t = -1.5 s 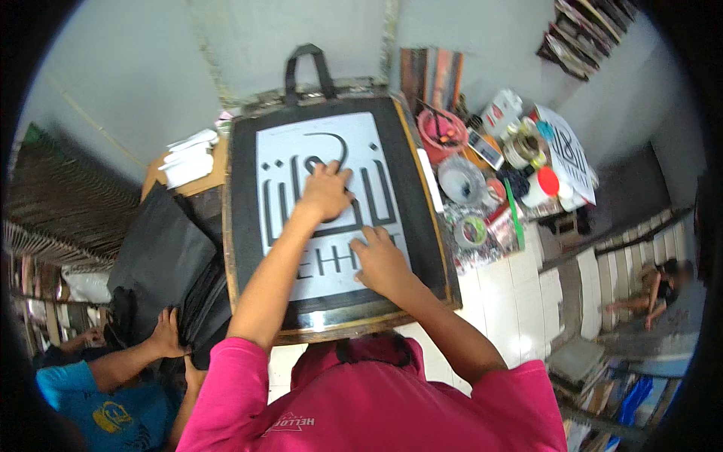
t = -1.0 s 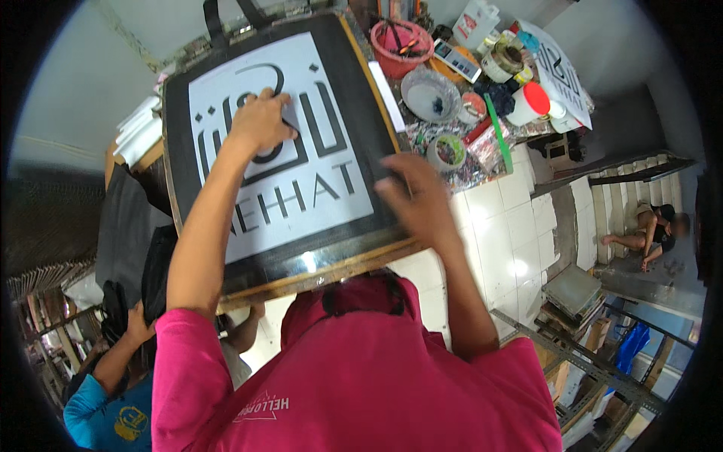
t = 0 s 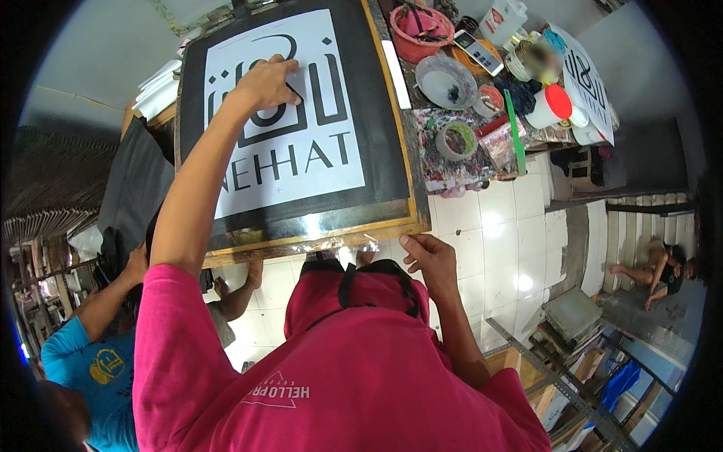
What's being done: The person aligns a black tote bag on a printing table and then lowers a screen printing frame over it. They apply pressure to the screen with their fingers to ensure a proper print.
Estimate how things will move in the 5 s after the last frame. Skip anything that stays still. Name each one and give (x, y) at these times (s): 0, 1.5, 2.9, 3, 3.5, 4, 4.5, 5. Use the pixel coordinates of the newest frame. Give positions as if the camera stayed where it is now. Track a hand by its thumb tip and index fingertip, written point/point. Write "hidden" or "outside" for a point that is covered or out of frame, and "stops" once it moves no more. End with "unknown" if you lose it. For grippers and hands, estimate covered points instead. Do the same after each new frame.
clear tape piece: (396, 240) (330, 10) hidden hidden hidden hidden hidden (330, 10)
left hand: (293, 105)/(296, 71) (302, 112)/(307, 80) (303, 116)/(306, 81) (304, 115)/(307, 80) (304, 111)/(307, 81) (299, 106)/(300, 72) (297, 101)/(300, 66) (303, 104)/(305, 72)
right hand: (405, 239)/(406, 246) (338, 11)/(348, 15) (306, 3)/outside outside (323, 33)/(333, 12) (374, 36)/(381, 27) (401, 250)/(397, 249) (384, 248)/(392, 251)

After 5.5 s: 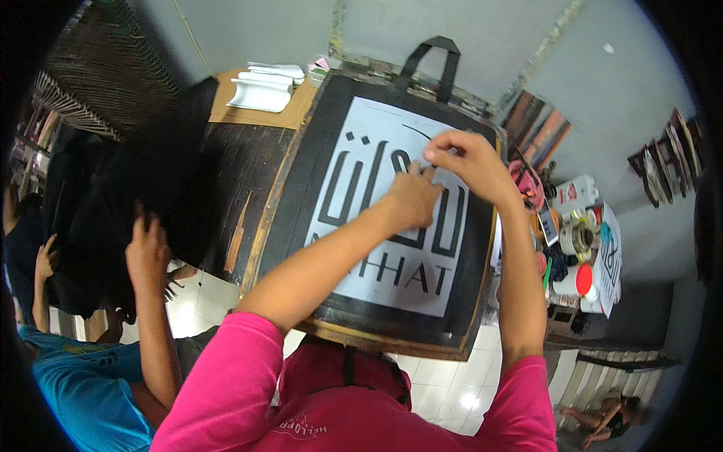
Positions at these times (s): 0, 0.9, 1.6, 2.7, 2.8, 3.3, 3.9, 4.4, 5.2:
clear tape piece: (427, 147) (355, 95) (354, 97) hidden hidden hidden (356, 98) stops
clear tape piece: hidden hidden hidden hidden hidden (385, 354) (438, 320) (440, 309) (436, 311)
left hand: (421, 218)/(433, 189) (433, 220)/(432, 194) (434, 222)/(436, 194) (418, 219)/(431, 191) (416, 213)/(431, 181) stops
right hand: (429, 155)/(432, 154) (363, 100)/(372, 103) (358, 94)/(378, 89) (514, 222)/(500, 211) (494, 311)/(483, 314) (398, 358)/(391, 356) (448, 330)/(445, 331) (446, 311)/(443, 317) (445, 311)/(462, 314)

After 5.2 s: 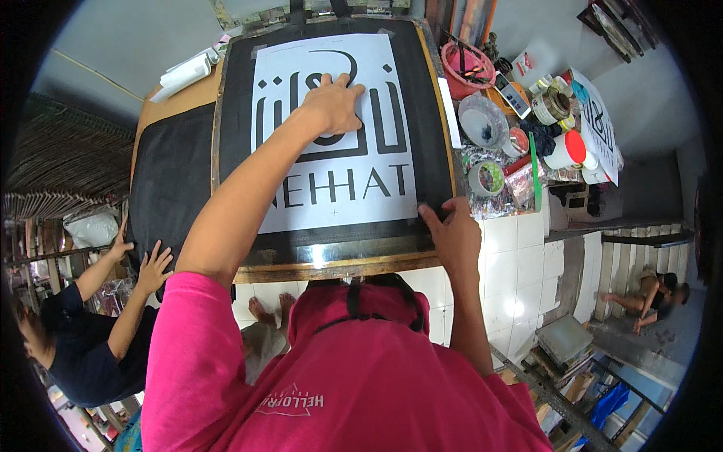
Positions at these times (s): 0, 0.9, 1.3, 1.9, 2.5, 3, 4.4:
clear tape piece: (354, 280) hidden hidden (364, 279) (278, 227) (277, 232) hidden
right hand: (424, 212)/(447, 211) (357, 182)/(375, 138) (425, 169)/(427, 157) (362, 279)/(368, 283) (264, 231)/(268, 233) (270, 231)/(276, 234) (214, 220)/(208, 189)

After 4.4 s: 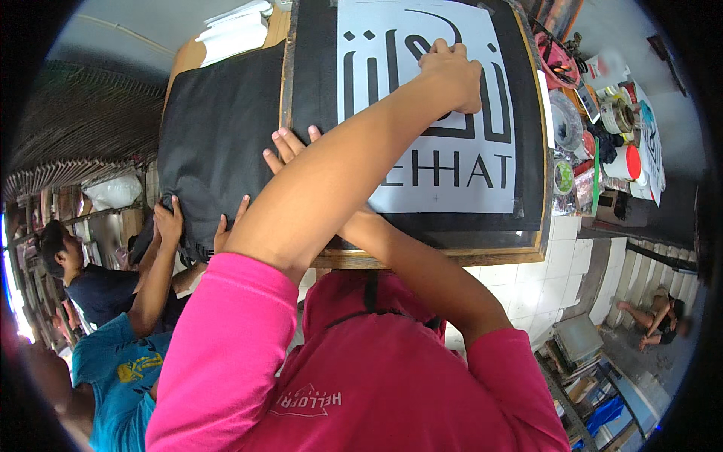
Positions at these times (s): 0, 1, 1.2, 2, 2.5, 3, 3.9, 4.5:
black tote bag: (418, 105) (418, 105) (418, 105) (418, 105) (417, 104) (376, 123) (423, 157) (402, 128)
white NEHHAT logo sheet: (426, 105) (426, 105) (426, 105) (426, 105) (422, 101) (376, 121) (429, 161) (404, 128)
clear tape piece: (486, 9) (486, 9) (486, 9) (486, 9) (486, 9) outside (282, 181) (293, 196)
clear tape piece: outside outside outside outside outside (240, 54) (413, 266) (445, 248)
clear tape piece: (516, 210) (516, 210) (516, 210) (516, 210) (516, 210) (509, 197) (405, 15) (378, 9)
clear tape piece: hidden hidden hidden hidden (332, 206) (342, 255) (540, 93) (514, 63)
left hand: (461, 99)/(467, 70) (457, 99)/(464, 69) (462, 101)/(470, 71) (463, 101)/(469, 71) (331, 35)/(304, 23) (250, 117)/(251, 107) (501, 277)/(509, 260) (259, 185)/(260, 179)
right hand: (277, 191)/(271, 153) (271, 177)/(268, 135) (278, 190)/(274, 150) (289, 172)/(282, 136) (542, 278)/(538, 270) (479, 268)/(465, 262) (569, 62)/(560, 65) (473, 260)/(470, 259)

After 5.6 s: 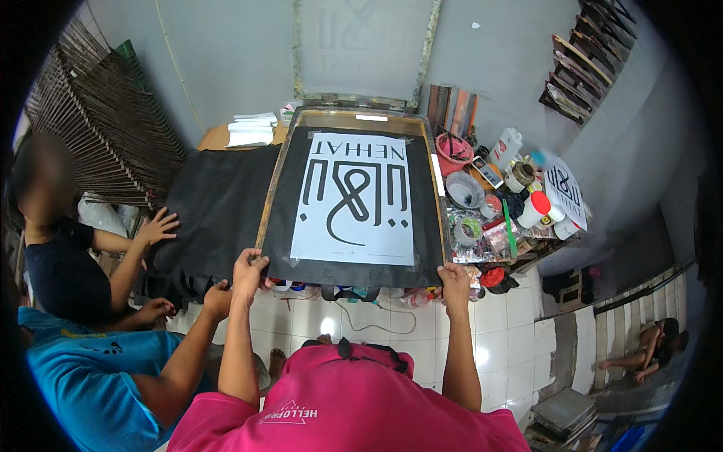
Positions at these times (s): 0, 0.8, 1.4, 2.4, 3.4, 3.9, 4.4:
black tote bag: (355, 203) (351, 204) (350, 203) (351, 205) (351, 204) (351, 201) (350, 190)
clear tape piece: (412, 267) (413, 263) (413, 265) (412, 265) (412, 264) (413, 261) (413, 244)

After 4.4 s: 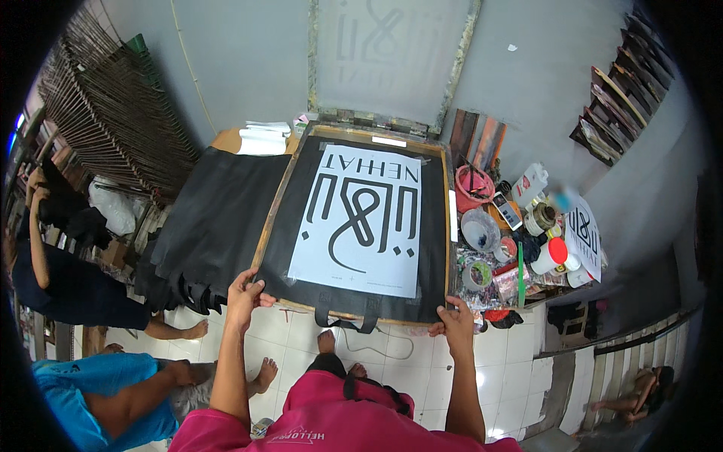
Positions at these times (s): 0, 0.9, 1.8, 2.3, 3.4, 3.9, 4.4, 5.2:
black tote bag: (357, 224) (361, 220) (357, 216) (359, 221) (360, 219) (361, 215) (359, 216) (348, 296)
screen printing frame: (390, 51) (390, 51) (390, 51) (390, 51) (390, 51) (390, 47) (376, 50) (350, 214)
left hand: (261, 282)/(258, 271) (259, 288)/(252, 301) (256, 292)/(254, 305) (257, 287)/(258, 296) (259, 283)/(260, 292) (262, 289)/(264, 294) (258, 279)/(258, 286) (231, 286)/(235, 288)
right hand: (440, 308)/(445, 300) (411, 148)/(416, 152) (412, 141)/(418, 146) (441, 174)/(449, 168) (462, 59)/(479, 54) outside outside (391, 319)/(402, 299)

